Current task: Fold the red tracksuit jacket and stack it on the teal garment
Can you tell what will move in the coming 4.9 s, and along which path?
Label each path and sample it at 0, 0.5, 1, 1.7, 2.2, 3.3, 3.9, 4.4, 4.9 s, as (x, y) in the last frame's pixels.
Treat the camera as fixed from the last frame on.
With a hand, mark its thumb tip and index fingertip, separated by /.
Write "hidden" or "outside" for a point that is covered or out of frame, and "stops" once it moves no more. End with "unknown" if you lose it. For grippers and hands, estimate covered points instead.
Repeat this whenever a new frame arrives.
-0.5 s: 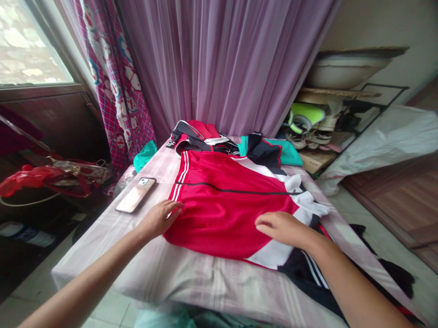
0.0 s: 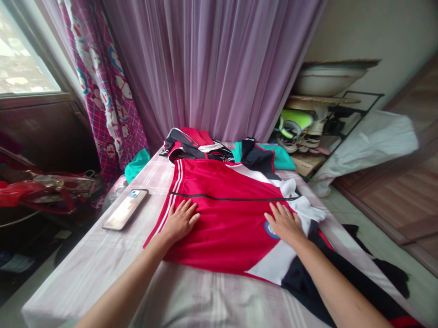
red tracksuit jacket with navy sleeves and blue badge: (238, 211) (237, 213) (234, 207) (232, 202) (229, 202) (236, 204) (235, 202) stops
left hand: (197, 214)/(196, 205) (198, 201)/(196, 193) (198, 204)/(196, 193) stops
right hand: (267, 214)/(271, 203) (271, 190)/(270, 191) (237, 162)/(236, 162) (226, 164)/(224, 161) (217, 153)/(217, 155) (255, 168)/(256, 168) (241, 161)/(241, 158) (238, 152)/(237, 154) (230, 160)/(231, 159)

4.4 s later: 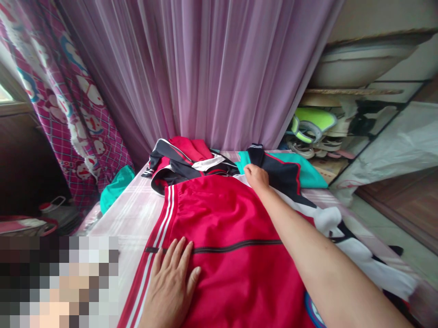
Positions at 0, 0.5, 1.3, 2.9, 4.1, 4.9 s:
left hand: (195, 268)/(193, 243) (195, 267)/(193, 242) (196, 266)/(193, 242) (162, 197)/(161, 196) unknown
right hand: (246, 168)/(244, 169) (236, 179)/(237, 177) (250, 195)/(250, 192) (280, 210)/(277, 202) (260, 173)/(260, 167) (257, 199)/(254, 189)

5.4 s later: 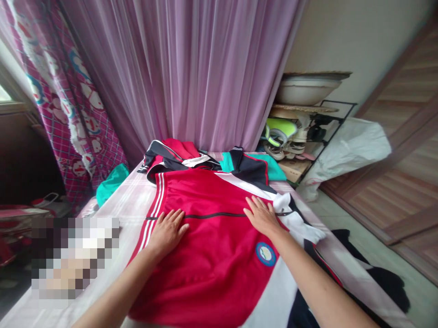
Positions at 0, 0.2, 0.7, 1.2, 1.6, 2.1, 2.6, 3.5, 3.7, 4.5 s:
red tracksuit jacket with navy sleeves and blue badge: (227, 228) (229, 232) (228, 236) (229, 242) (229, 251) (228, 247) (232, 237) stops
left hand: (185, 223)/(184, 211) (176, 243)/(177, 227) (135, 259)/(137, 248) (127, 287)/(125, 284) (114, 282)/(114, 287) (123, 285)/(117, 280) (172, 258)/(167, 236) (166, 254)/(167, 235) (168, 256)/(168, 237) (140, 255)/(142, 247)
right hand: (246, 210)/(245, 199) (244, 230)/(242, 216) (247, 258)/(242, 249) (239, 324)/(233, 322) outside (233, 310)/(232, 319) (252, 254)/(254, 235) (321, 248)/(317, 246) (306, 243)/(303, 232) (279, 246)/(283, 233)

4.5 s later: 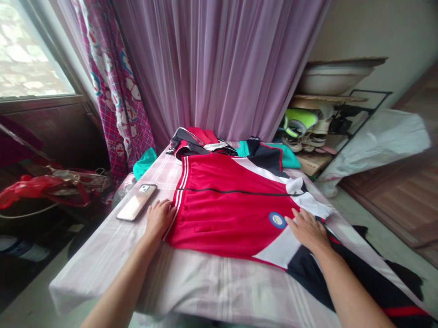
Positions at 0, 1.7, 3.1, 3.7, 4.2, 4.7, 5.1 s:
red tracksuit jacket with navy sleeves and blue badge: (243, 204) (243, 204) (234, 199) (234, 199) (234, 205) stops
left hand: (175, 207)/(175, 204) (183, 197)/(177, 199) (174, 199)/(171, 202) (173, 200)/(170, 202) (173, 199)/(171, 194) (198, 187)/(198, 185) (205, 190)/(204, 181)
right hand: (287, 218)/(292, 210) (284, 181)/(284, 177) (191, 164)/(192, 163) (194, 160)/(192, 158) (239, 176)/(240, 172) (251, 167)/(249, 164) (241, 156)/(241, 158)

